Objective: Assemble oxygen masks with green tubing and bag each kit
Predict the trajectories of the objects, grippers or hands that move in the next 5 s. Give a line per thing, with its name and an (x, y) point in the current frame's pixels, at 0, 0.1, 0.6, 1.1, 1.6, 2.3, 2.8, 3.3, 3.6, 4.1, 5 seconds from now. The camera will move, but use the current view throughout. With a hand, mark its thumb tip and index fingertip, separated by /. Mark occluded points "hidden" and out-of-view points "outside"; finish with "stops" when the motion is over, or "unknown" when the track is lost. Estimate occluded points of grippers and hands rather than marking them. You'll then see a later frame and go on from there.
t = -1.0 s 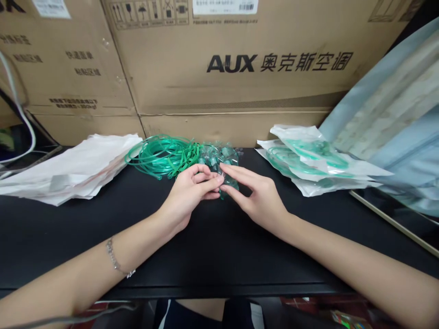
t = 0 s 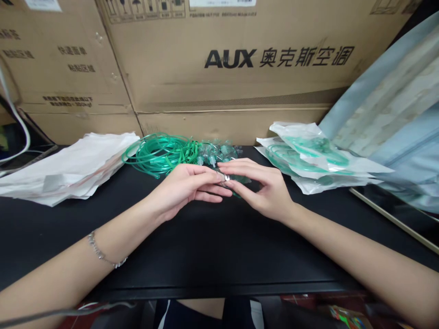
clear green oxygen mask: (233, 185) (234, 185) (237, 184) (238, 184) (229, 192) (224, 169) (221, 175) (227, 182) (227, 184) (223, 182) (223, 184)
left hand: (225, 175)/(228, 181) (226, 177)/(228, 183) (228, 179)/(229, 187) (231, 183)/(227, 187) (227, 185)/(226, 184) (230, 177)/(217, 156) (230, 184)/(221, 153) (230, 181)/(229, 165) (228, 179)/(233, 162) (223, 168)/(230, 166) (221, 189)/(220, 177)
right hand: (228, 184)/(218, 175) (227, 184)/(220, 177) (227, 185)/(226, 179) (229, 182)/(222, 166) (230, 185)/(231, 180) (235, 170)/(232, 160) (232, 180)/(228, 163) (230, 180)/(222, 181) (231, 181)/(219, 181) (226, 187)/(216, 173) (222, 183)/(220, 181)

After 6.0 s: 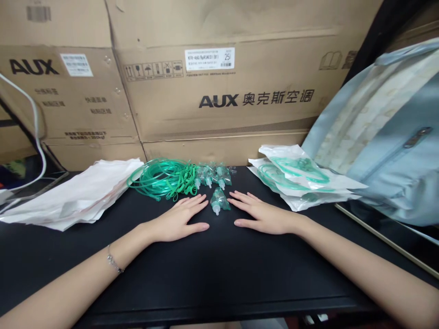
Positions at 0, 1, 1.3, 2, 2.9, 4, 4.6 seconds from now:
green elastic strap: hidden hidden hidden hidden hidden (151, 134) (183, 163)

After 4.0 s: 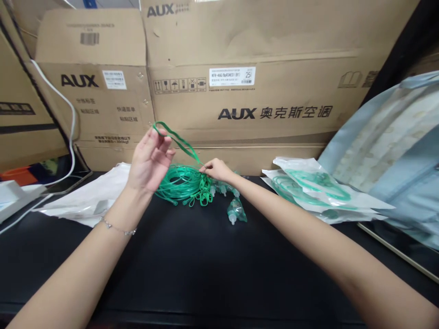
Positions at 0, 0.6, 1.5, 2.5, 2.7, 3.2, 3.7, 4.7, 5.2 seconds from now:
clear green oxygen mask: (236, 211) (236, 211) (237, 211) (230, 193) (230, 194) (231, 196) (230, 198) (231, 203) (231, 205)
green elastic strap: (182, 144) (204, 171) (250, 258) (253, 276) (261, 265) (261, 266) (261, 266) (262, 270) (265, 276)
left hand: (161, 128)/(160, 131) (176, 144)/(174, 150) (246, 212)/(245, 195) (237, 210)/(225, 179) (238, 211)/(226, 180) (239, 213)/(228, 180) (236, 215)/(238, 184) (240, 211)/(233, 182) (239, 213)/(235, 190)
right hand: (200, 171)/(199, 173) (219, 156)/(212, 156) (253, 186)/(251, 185) (248, 192)/(247, 193) (248, 193)/(247, 197) (247, 195)/(246, 200) (246, 198)/(246, 202) (244, 201)/(241, 203) (242, 206)/(243, 208)

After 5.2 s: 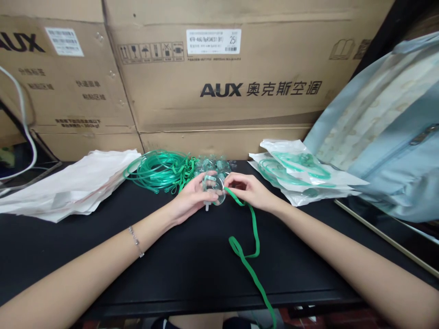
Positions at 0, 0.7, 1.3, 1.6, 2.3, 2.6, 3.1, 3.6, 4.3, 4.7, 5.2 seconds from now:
clear green oxygen mask: (213, 189) (209, 185) (208, 184) (211, 185) (224, 180) (228, 180) (234, 179) (224, 185) (223, 185) stops
green elastic strap: (245, 255) (253, 250) (255, 240) (253, 246) (240, 252) (192, 187) (180, 174) (208, 238) (202, 236) (196, 232) (193, 227)
left hand: (219, 197)/(217, 173) (221, 204)/(217, 175) (218, 200)/(215, 170) (220, 202)/(222, 165) (233, 221)/(235, 227) (188, 159)/(192, 162) (151, 156)/(149, 150) (200, 178)/(202, 183) (190, 210)/(192, 211) (195, 202)/(194, 207) (190, 200)/(195, 194)
right hand: (225, 190)/(226, 191) (235, 177)/(236, 180) (232, 182)/(228, 177) (222, 190)/(224, 188) (229, 180)/(237, 182) (235, 180)/(242, 182) (241, 179)/(248, 179) (226, 178)/(239, 185) (225, 179)/(236, 183) (224, 182)/(236, 184) (223, 183)/(236, 185)

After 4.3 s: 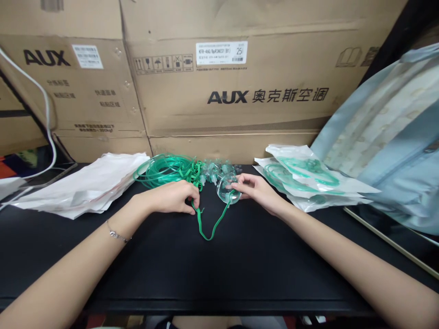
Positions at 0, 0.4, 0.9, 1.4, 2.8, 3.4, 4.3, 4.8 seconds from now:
green elastic strap: (208, 239) (202, 235) (199, 230) (216, 247) (202, 236) (196, 236) (219, 265) (229, 267)
left hand: (196, 212)/(197, 213) (200, 205)/(200, 210) (197, 202)/(201, 197) (209, 187)/(212, 183) (213, 186)/(213, 187) (210, 191)/(210, 194) (215, 191)/(215, 191) (213, 193)/(213, 194)
right hand: (231, 184)/(242, 187) (230, 186)/(241, 189) (229, 187)/(241, 189) (230, 184)/(240, 188) (230, 183)/(233, 176) (228, 188)/(231, 177) stops

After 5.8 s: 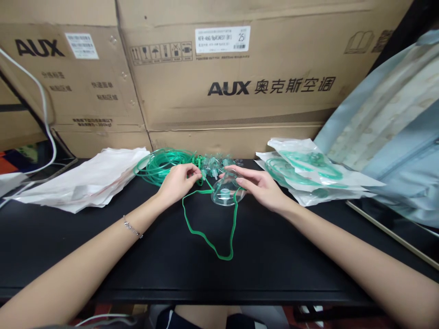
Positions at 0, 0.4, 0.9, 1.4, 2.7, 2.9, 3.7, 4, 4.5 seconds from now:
clear green oxygen mask: (227, 188) (233, 183) (233, 185) (219, 182) (220, 193) stops
green elastic strap: (219, 256) (223, 244) (232, 239) (232, 236) (260, 210) (260, 209) (243, 200) stops
left hand: (200, 174)/(200, 178) (204, 177)/(203, 180) (217, 181)/(222, 185) (212, 188)/(211, 185) (217, 187)/(215, 180) (213, 186)/(214, 179) (212, 215)/(211, 194) stops
right hand: (235, 178)/(223, 166) (238, 172)/(228, 160) (235, 174)/(226, 163) (230, 183)/(226, 175) (231, 191)/(229, 194) (231, 186)/(228, 191) (250, 218)/(237, 192) (248, 218)/(237, 193) unknown

